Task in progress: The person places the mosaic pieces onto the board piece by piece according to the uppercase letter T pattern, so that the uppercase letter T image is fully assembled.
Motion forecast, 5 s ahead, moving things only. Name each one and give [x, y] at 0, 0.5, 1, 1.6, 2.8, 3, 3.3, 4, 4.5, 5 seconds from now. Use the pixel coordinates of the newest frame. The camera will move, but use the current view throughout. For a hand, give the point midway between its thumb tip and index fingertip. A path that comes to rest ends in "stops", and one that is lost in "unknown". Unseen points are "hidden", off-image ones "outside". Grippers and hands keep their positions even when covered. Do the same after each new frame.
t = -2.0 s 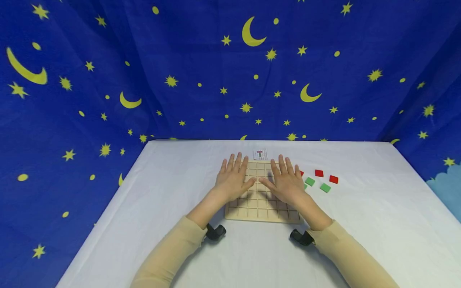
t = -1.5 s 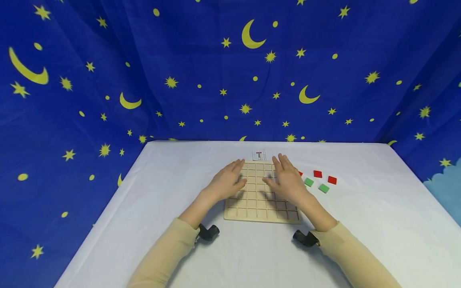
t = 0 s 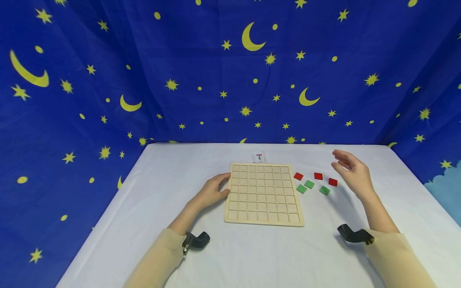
red square tile: [333, 182] [333, 182] [333, 182] [332, 182] [328, 162] [320, 161] [308, 159] [282, 156] [264, 158] [255, 160]
right hand: [332, 156] [339, 166] [336, 177] [335, 180] [329, 160] [321, 159] [309, 158] [281, 155] [263, 156] [254, 159]

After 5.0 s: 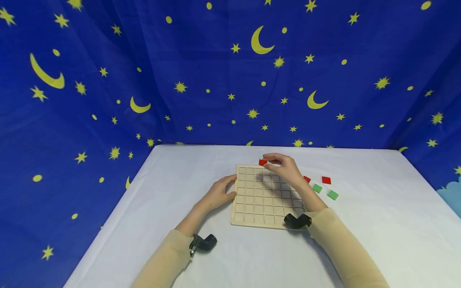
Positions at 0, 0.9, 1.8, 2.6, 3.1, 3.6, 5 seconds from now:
red square tile: [263, 162] [259, 171] [259, 177] stops
right hand: [262, 161] [258, 170] [256, 175] [257, 173] [266, 159] [282, 154] [330, 171]

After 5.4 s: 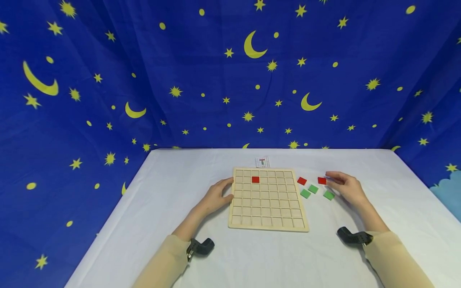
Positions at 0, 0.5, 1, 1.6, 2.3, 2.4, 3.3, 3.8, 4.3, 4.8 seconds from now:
red square tile: [322, 181] [322, 181] [322, 181] [324, 170] [313, 165] [311, 165] [282, 163] [273, 166] [268, 167] [266, 173]
right hand: [325, 177] [324, 181] [325, 180] [326, 170] [315, 164] [312, 164] [282, 163] [273, 164] [268, 167] [266, 172]

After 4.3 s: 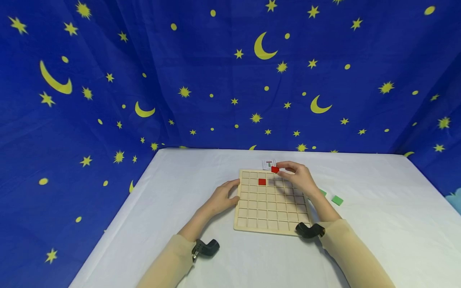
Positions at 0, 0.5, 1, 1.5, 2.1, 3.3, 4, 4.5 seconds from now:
red square tile: [275, 170] [273, 176] [271, 181] stops
right hand: [276, 169] [273, 174] [271, 179] [271, 181] [270, 180] [308, 170] [311, 183] [311, 184]

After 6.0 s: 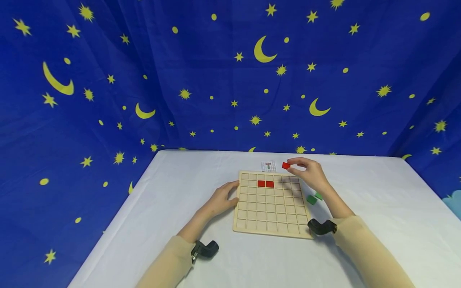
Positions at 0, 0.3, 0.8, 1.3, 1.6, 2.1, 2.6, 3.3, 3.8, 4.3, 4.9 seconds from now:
red square tile: [286, 166] [279, 168] [277, 176] [279, 183] stops
right hand: [286, 165] [279, 167] [278, 175] [278, 182] [278, 183] [277, 182] [282, 172] [324, 180] [338, 195] [336, 201] [337, 200]

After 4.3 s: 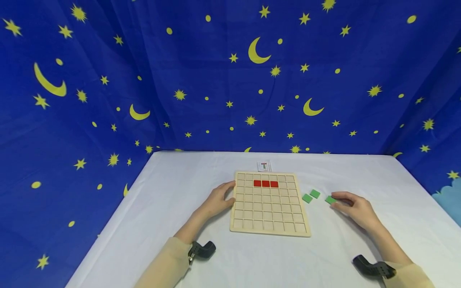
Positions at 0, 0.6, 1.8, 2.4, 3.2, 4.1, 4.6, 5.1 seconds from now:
green square tile: [331, 200] [331, 199] [329, 173] [293, 169] [269, 175] [266, 188] stops
right hand: [331, 199] [332, 199] [330, 173] [294, 168] [270, 175] [266, 188] stops

